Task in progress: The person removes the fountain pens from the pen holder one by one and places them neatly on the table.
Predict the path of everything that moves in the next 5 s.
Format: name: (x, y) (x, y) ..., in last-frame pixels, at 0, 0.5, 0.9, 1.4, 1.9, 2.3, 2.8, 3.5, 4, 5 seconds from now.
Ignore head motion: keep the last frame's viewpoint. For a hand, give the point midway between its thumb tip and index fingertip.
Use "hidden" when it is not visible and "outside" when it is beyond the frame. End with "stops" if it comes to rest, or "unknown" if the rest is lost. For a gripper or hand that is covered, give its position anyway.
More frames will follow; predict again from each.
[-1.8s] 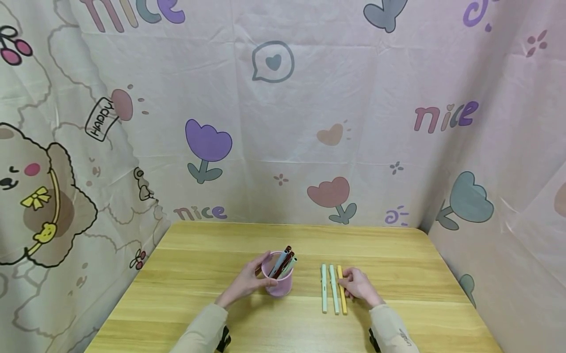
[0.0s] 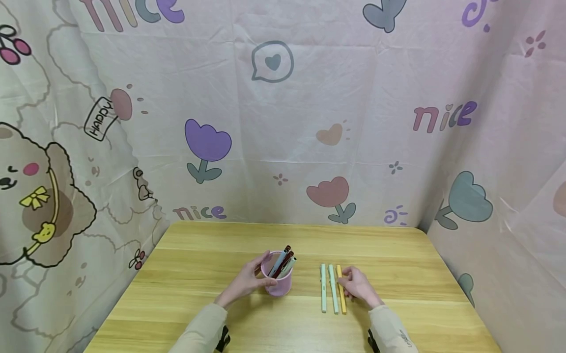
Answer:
right hand: (336, 280) (336, 275) (331, 272) (323, 269) (311, 269) (301, 269) (290, 264) (285, 265) stops

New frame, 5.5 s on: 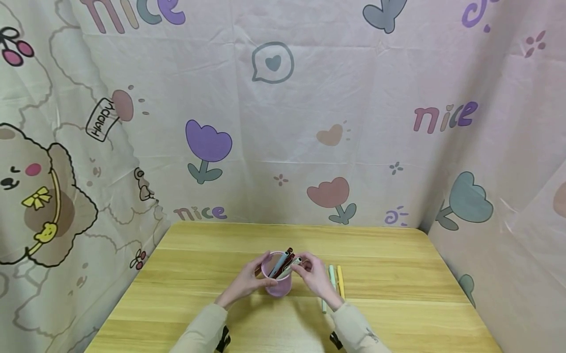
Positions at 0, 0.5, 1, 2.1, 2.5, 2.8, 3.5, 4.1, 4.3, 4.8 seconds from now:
pale green fountain pen: (287, 271) (291, 268) (296, 265) (319, 258) (329, 260) (335, 263) (350, 273) (356, 281) (355, 284) (355, 289)
right hand: (286, 266) (294, 265) (302, 262) (329, 259) (338, 260) (345, 259) (350, 259) (353, 266) (351, 270) (348, 275)

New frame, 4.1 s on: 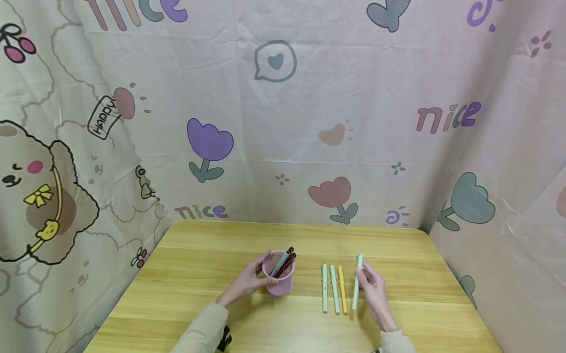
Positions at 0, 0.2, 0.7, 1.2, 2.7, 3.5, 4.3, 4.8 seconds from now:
pale green fountain pen: (357, 281) (357, 284) (356, 289) (356, 293) stops
right hand: (354, 266) (352, 270) (349, 275) (348, 283) stops

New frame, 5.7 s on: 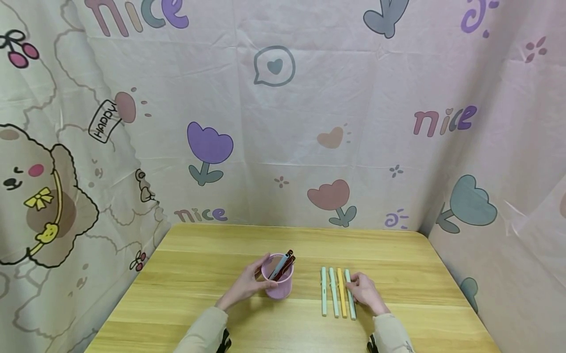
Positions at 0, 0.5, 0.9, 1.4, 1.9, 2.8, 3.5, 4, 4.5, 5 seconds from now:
right hand: (345, 286) (345, 286) (346, 283) (339, 272) (319, 268) (286, 257) (279, 258) stops

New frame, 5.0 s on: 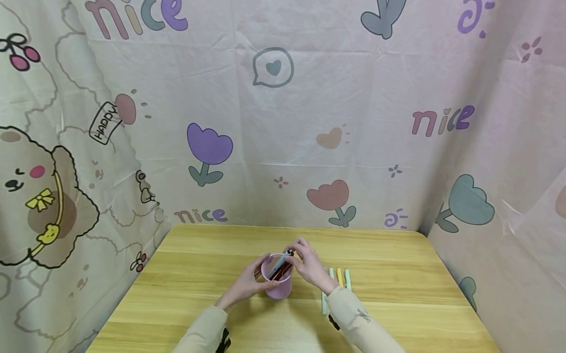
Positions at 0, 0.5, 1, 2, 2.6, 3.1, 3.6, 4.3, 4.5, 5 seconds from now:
light blue fountain pen: (279, 265) (279, 262) (285, 258) (322, 247) (337, 255) (352, 266) (356, 272) (361, 277) (362, 279) (364, 282)
right hand: (278, 258) (282, 255) (292, 249) (333, 239) (338, 250) (346, 256) (352, 262) (357, 267) (357, 270) (359, 275)

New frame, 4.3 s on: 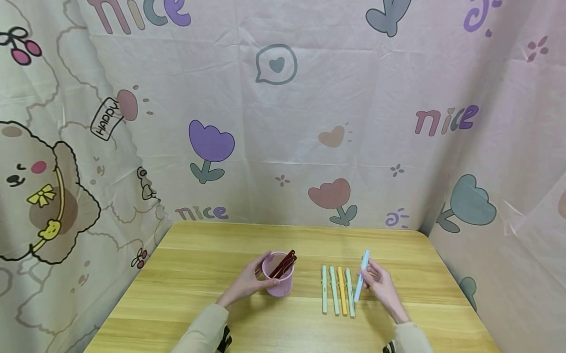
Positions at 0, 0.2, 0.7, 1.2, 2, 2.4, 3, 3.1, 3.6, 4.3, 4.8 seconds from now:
light blue fountain pen: (362, 276) (363, 278) (365, 281) (363, 287) (362, 293) stops
right hand: (358, 266) (359, 269) (360, 274) (360, 282) (355, 290) stops

